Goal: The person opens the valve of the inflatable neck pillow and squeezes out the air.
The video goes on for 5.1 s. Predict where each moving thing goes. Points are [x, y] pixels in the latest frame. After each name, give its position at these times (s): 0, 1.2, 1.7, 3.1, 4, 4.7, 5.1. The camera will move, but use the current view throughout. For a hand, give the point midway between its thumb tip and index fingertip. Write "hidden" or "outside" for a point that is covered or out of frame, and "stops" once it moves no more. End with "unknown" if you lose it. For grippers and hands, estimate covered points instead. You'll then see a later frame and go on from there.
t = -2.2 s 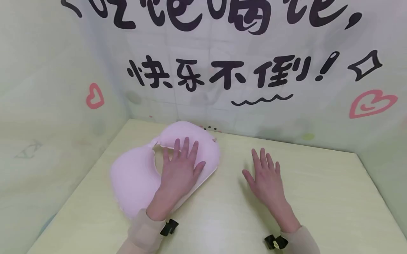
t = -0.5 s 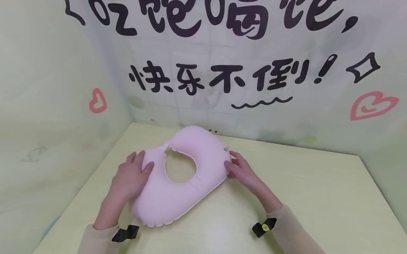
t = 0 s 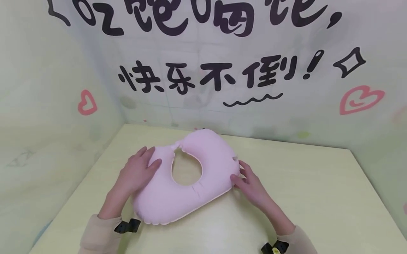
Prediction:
pink inflatable neck pillow: [192, 192] [210, 199] [215, 199] stops
left hand: [151, 153] [180, 154] unknown
right hand: [229, 168] [252, 190] [259, 198] [267, 182] stops

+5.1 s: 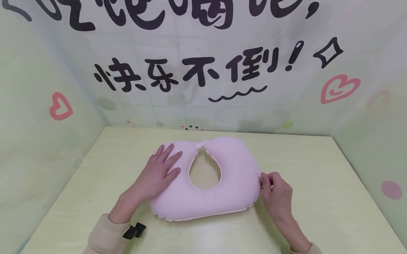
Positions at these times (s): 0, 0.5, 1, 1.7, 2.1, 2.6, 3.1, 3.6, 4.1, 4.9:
right hand: [257, 177] [256, 176] [257, 177] [260, 178] [267, 181] [265, 155] [226, 136] [226, 136] [218, 145] [217, 149]

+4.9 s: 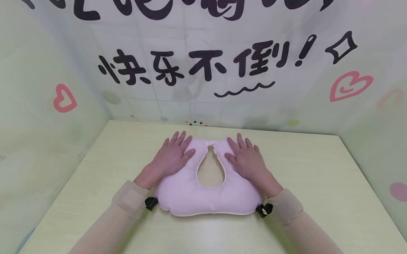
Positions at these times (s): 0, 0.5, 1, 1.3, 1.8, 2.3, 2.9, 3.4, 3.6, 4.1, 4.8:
left hand: [187, 143] [187, 143] [187, 144] [183, 140] [186, 146] [188, 152] [188, 157] stops
right hand: [222, 146] [221, 147] [222, 147] [227, 142] [228, 142] [222, 152] [220, 157] stops

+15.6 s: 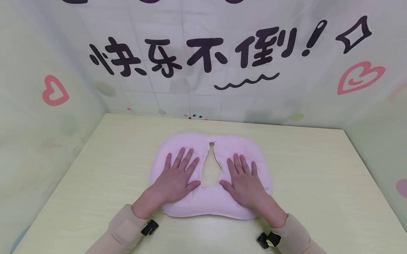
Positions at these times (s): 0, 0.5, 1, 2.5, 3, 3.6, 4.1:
left hand: [193, 169] [194, 168] [194, 146] [199, 145] unknown

